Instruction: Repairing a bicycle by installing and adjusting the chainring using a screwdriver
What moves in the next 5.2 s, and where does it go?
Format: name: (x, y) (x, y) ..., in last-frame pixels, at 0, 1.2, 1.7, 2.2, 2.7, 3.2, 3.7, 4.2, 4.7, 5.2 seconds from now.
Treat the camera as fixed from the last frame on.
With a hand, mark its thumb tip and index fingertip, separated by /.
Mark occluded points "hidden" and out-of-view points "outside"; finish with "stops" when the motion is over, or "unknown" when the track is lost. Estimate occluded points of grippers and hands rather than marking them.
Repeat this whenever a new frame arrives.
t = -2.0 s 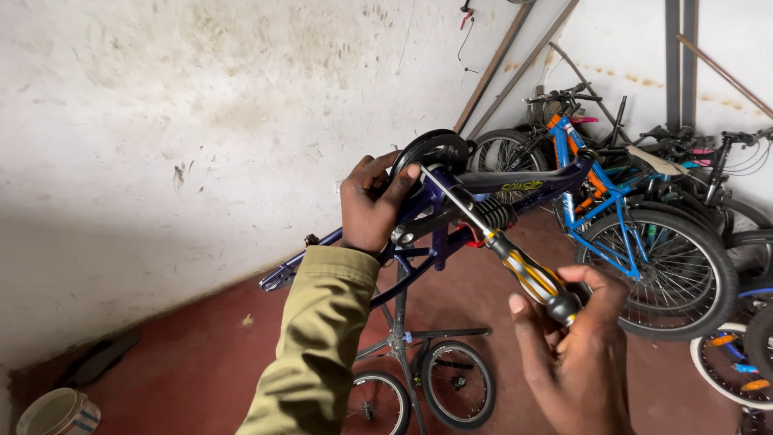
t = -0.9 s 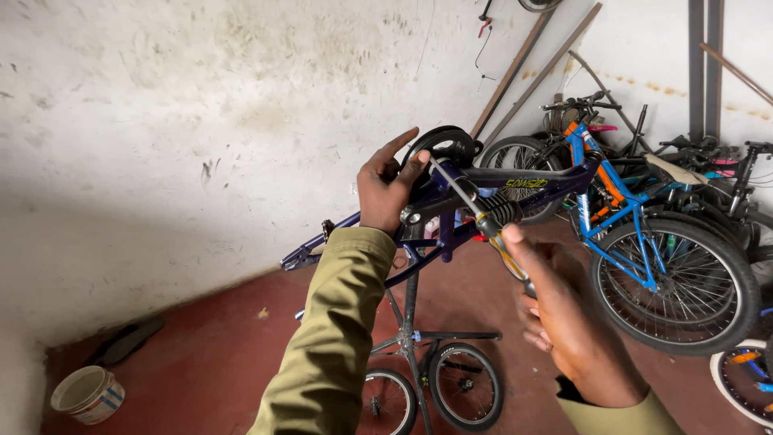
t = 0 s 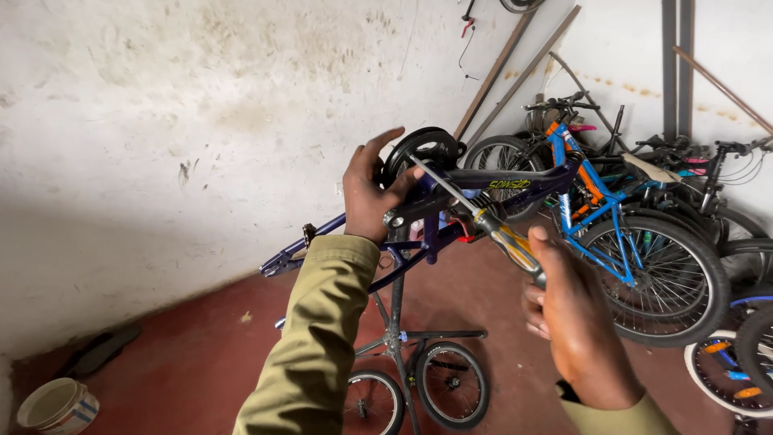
screwdriver with black and yellow handle: (481, 217) (472, 231) (467, 224) (464, 224) (461, 233) (455, 230) (450, 233) (459, 241) (442, 242) (449, 236)
left hand: (422, 167)/(403, 137) (413, 169)/(423, 151) (407, 174)/(397, 151) (401, 162)/(396, 147) (402, 169)/(393, 156) (403, 174)/(395, 160) (400, 177)/(394, 157) (402, 180)/(396, 164) (401, 178)/(398, 159) (401, 180)/(399, 158)
right hand: (539, 231)/(531, 265) (474, 276)/(497, 259) (493, 249)/(473, 274) (468, 259)/(494, 258) (466, 259)/(485, 277) (474, 236)/(458, 269) (455, 246)/(470, 267) (467, 256)/(471, 270) (460, 244)/(438, 275) (476, 237)/(455, 258)

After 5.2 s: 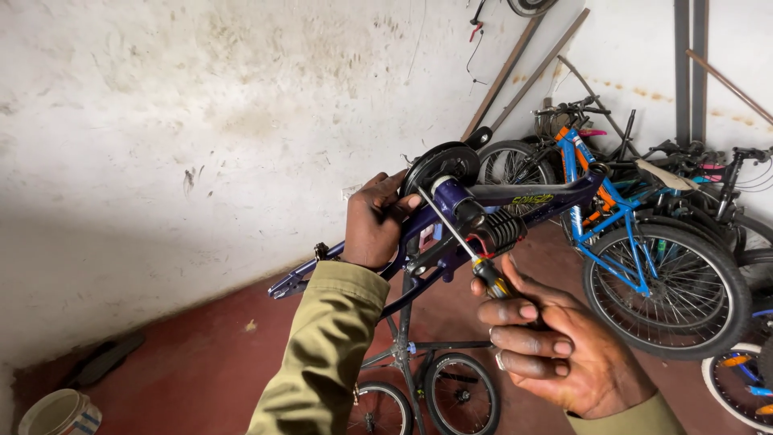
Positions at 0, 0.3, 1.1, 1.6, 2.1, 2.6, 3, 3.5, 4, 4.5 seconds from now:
screwdriver with black and yellow handle: (477, 262) (491, 302) (521, 354) (536, 345) (544, 333) (571, 278) (585, 162) (531, 168) (518, 176) (518, 171)
left hand: (419, 195)/(416, 172) (362, 192)/(369, 166) (475, 392)/(473, 318) (469, 373)/(484, 348) (499, 370)/(501, 362) (514, 315)/(519, 296) (501, 197)/(509, 185) (422, 172)/(420, 153) (407, 197)/(413, 162) (408, 195)/(411, 162)
right hand: (507, 263)/(485, 288) (516, 300)/(480, 341) (487, 402)/(484, 380) (502, 391)/(490, 386) (519, 378)/(503, 369) (530, 317)/(517, 309) (530, 199)/(529, 190) (494, 199)/(495, 196) (482, 211)/(483, 205) (478, 202)/(481, 196)

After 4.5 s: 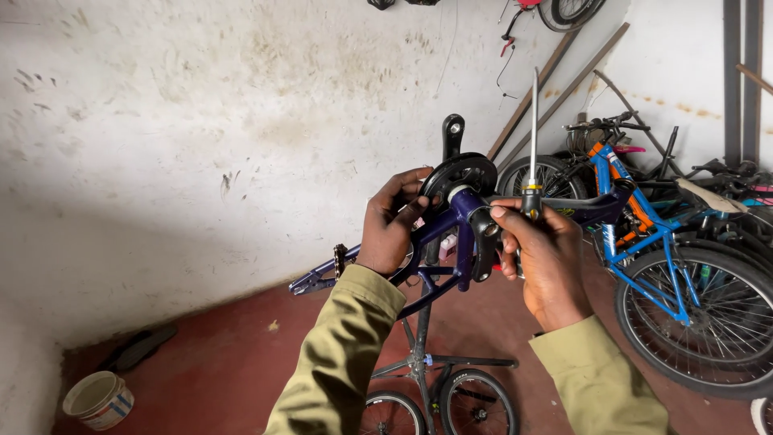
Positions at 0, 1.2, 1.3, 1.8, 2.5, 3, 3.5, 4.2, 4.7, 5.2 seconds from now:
screwdriver with black and yellow handle: (533, 181) (481, 148) (482, 147) (523, 152) (513, 152) (512, 153) (503, 153) (503, 148) (499, 148) (512, 199)
black chainring with crank arms: (460, 181) (459, 175) (459, 175) (467, 178) (463, 179) (464, 181) (463, 182) (476, 177) (475, 178) (468, 182)
left hand: (427, 201)/(431, 170) (449, 173)/(449, 160) (448, 173)/(449, 159) (443, 176)/(448, 156) (430, 184)/(435, 174) (430, 186)/(435, 176) (432, 190)/(436, 177) (473, 187)/(467, 152) (472, 183)/(456, 169) (460, 188)/(445, 171)
right hand: (493, 210)/(496, 204) (467, 174)/(469, 165) (468, 173)/(470, 165) (503, 182)/(504, 176) (495, 181)/(498, 176) (494, 181)/(496, 176) (492, 179)/(502, 174) (484, 178)/(490, 157) (480, 178)/(489, 156) (517, 229)/(521, 210)

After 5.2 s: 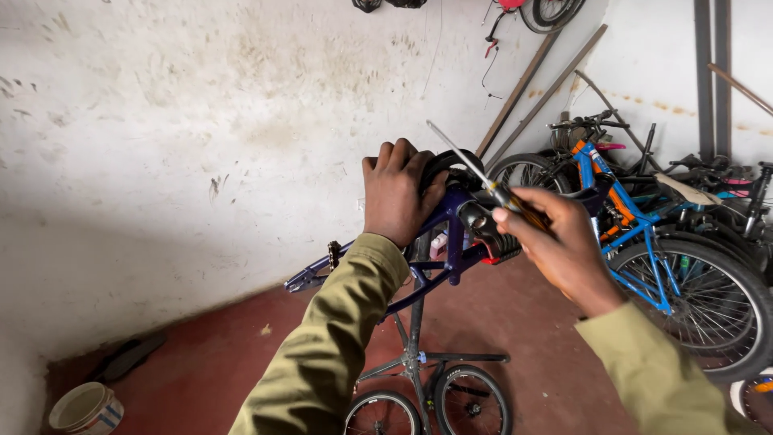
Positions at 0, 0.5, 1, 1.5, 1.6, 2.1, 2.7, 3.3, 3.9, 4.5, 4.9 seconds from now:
screwdriver with black and yellow handle: (493, 187) (524, 228) (524, 232) (519, 226) (519, 226) (509, 235) (504, 224) (506, 237) (497, 236) (490, 239) (481, 249)
left hand: (445, 180)/(430, 164) (439, 173)/(423, 157) (438, 171)/(423, 158) (441, 176)/(428, 159) (442, 175)/(431, 159) (436, 178)/(429, 165) (436, 178)/(437, 146) (439, 184)/(447, 181) (421, 193)/(448, 183) (418, 183)/(437, 165) (416, 191)/(446, 185)
right hand: (498, 215)/(502, 198) (535, 260)/(532, 231) (533, 261)/(534, 232) (539, 259)/(526, 219) (539, 258)/(528, 221) (521, 265)/(518, 226) (522, 251)/(538, 223) (519, 237)/(538, 239) (552, 256)/(564, 284) (532, 263)/(541, 295) (505, 286)/(519, 287)

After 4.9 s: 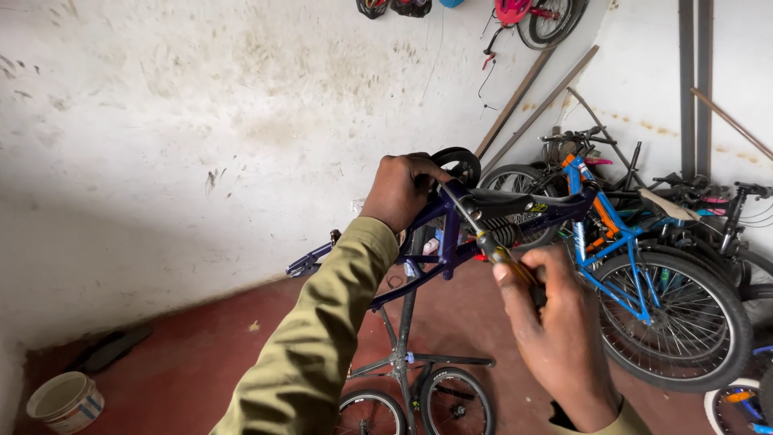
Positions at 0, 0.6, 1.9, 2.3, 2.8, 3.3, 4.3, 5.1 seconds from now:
screwdriver with black and yellow handle: (484, 238) (491, 245) (504, 236) (495, 242) (495, 245) (489, 233) (476, 244) (468, 244)
left hand: (422, 186)/(451, 181) (441, 185)/(457, 181) (447, 180)/(458, 177) (435, 187)/(455, 183) (425, 189)/(430, 157) (437, 189)/(455, 165) (417, 198)/(424, 166) (417, 203)/(412, 178)
right hand: (505, 271)/(518, 273) (509, 278)/(522, 273) (545, 248)/(519, 283) (505, 288)/(526, 260) (525, 251)/(513, 282) (511, 236)/(506, 262) (491, 253)/(465, 267) (502, 257)/(475, 258)

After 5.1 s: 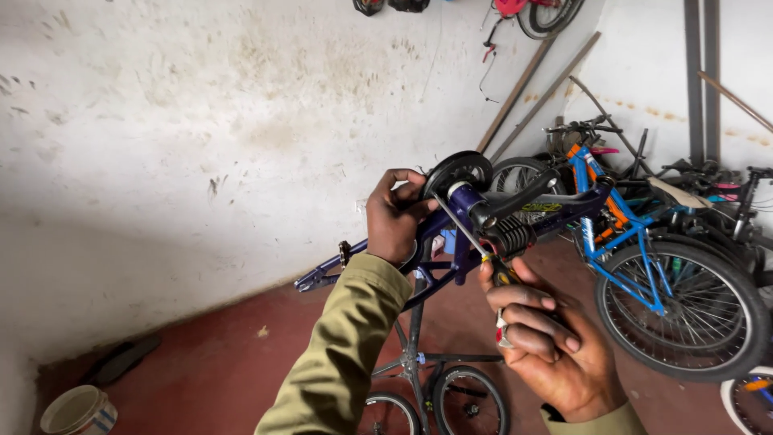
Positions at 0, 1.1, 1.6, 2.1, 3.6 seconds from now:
screwdriver with black and yellow handle: (486, 256) (388, 282) (389, 246) (391, 257) (376, 264)
left hand: (426, 211)/(420, 186) (390, 286)/(400, 274) (397, 212)/(403, 222) (391, 221)/(398, 230) (362, 229)/(382, 232)
right hand: (521, 269)/(493, 271) (506, 333)/(491, 340) (525, 241)/(535, 209) (490, 248)/(511, 216) (485, 321)/(481, 322)

